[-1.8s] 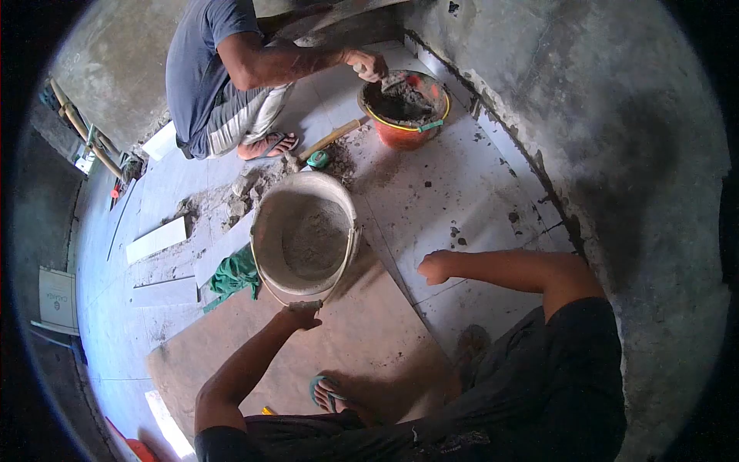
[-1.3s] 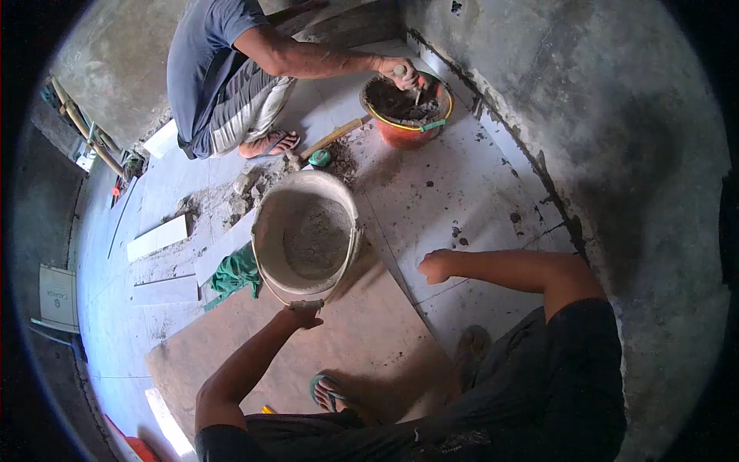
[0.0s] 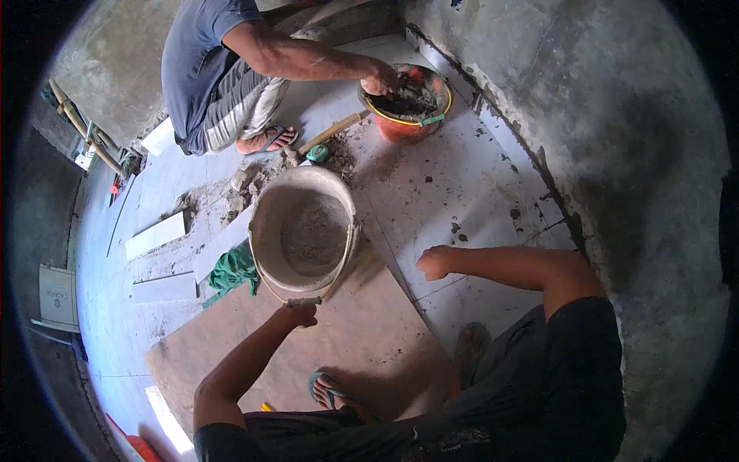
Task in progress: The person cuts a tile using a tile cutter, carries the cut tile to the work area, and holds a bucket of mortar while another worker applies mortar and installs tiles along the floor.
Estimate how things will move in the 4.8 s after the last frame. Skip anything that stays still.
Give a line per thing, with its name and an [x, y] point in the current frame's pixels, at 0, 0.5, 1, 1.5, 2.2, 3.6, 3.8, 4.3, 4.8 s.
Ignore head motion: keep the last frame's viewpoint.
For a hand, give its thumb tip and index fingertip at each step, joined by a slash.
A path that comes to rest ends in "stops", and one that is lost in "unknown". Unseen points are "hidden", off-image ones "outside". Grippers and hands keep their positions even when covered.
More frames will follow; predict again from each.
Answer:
left hand: [314, 321]/[304, 317] [318, 322]/[313, 311] [320, 323]/[314, 312] [320, 322]/[314, 311] [320, 323]/[314, 311] [318, 320]/[317, 310] [315, 320]/[313, 317] stops

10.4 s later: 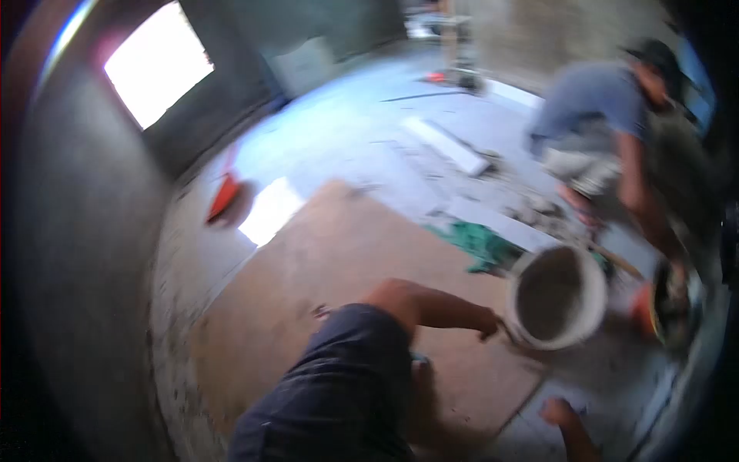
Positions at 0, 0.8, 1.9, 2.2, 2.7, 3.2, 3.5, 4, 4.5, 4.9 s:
left hand: [474, 339]/[479, 335] [477, 343]/[500, 343] [479, 353]/[487, 344] stops
right hand: [541, 416]/[546, 413] [538, 418]/[542, 417] [541, 408]/[545, 404] [543, 408]/[545, 405] stops

